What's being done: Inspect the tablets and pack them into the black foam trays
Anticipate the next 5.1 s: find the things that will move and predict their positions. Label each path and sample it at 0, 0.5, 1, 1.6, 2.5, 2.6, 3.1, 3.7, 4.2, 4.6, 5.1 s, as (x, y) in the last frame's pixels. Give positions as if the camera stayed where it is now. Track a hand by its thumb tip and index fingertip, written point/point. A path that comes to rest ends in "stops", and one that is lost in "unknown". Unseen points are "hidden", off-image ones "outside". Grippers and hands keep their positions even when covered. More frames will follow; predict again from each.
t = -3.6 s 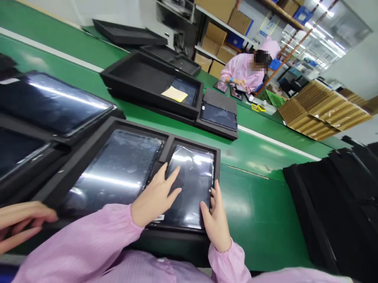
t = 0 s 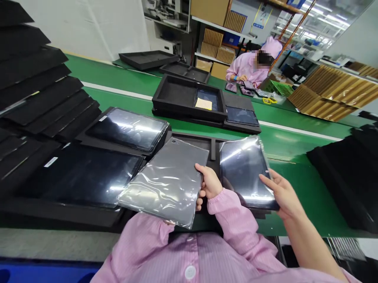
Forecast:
plastic-wrapped tablet: (167, 182) (183, 171) (186, 173) (196, 160) (198, 147) (198, 147) (194, 151) (193, 158) (195, 153) (196, 152) (167, 169)
right hand: (257, 172)/(258, 170) (186, 180)/(187, 147) (197, 161)/(200, 137) (190, 181)/(189, 163) (187, 173)/(192, 148) (187, 173)/(192, 148) (183, 178)/(196, 146) (181, 181)/(195, 147) (187, 176)/(197, 142) (192, 170)/(191, 142) (204, 161)/(186, 168)

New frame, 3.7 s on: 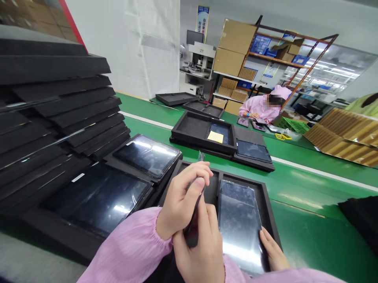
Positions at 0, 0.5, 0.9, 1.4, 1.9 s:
plastic-wrapped tablet: (196, 200) (199, 196) (200, 196) (171, 209) (175, 220)
left hand: (200, 178)/(207, 189) (195, 173)/(208, 186) (198, 181)/(209, 182) (189, 244)/(176, 252) (189, 249)/(175, 262)
right hand: (181, 222)/(200, 189) (189, 218)/(203, 184) (194, 213)/(197, 183) (207, 204)/(189, 209) (203, 214)/(186, 216)

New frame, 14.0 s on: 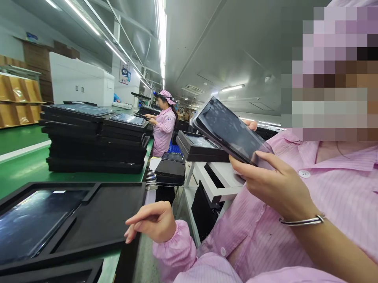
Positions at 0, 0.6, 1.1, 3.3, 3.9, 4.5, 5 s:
left hand: (136, 225)/(136, 218) (212, 163)/(209, 161) (195, 186)/(193, 187) unknown
right hand: (258, 150)/(237, 149) (255, 165)/(240, 156) (233, 172)/(213, 171) unknown

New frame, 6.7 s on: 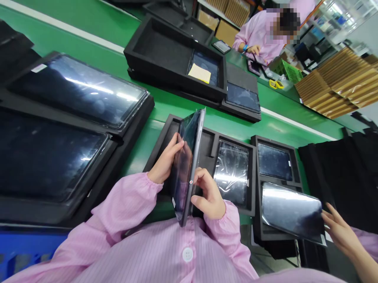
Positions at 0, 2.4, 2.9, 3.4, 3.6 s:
plastic-wrapped tablet: (187, 165) (190, 163) (187, 161) (184, 154) (184, 154)
left hand: (183, 141)/(178, 133) (176, 171)/(176, 148) (174, 189)/(184, 169) (165, 177)/(169, 162) (177, 174)/(179, 155)
right hand: (189, 199)/(194, 188) (200, 191)/(202, 187) (259, 192)/(252, 187) (245, 191)/(240, 181) (250, 200)/(245, 186)

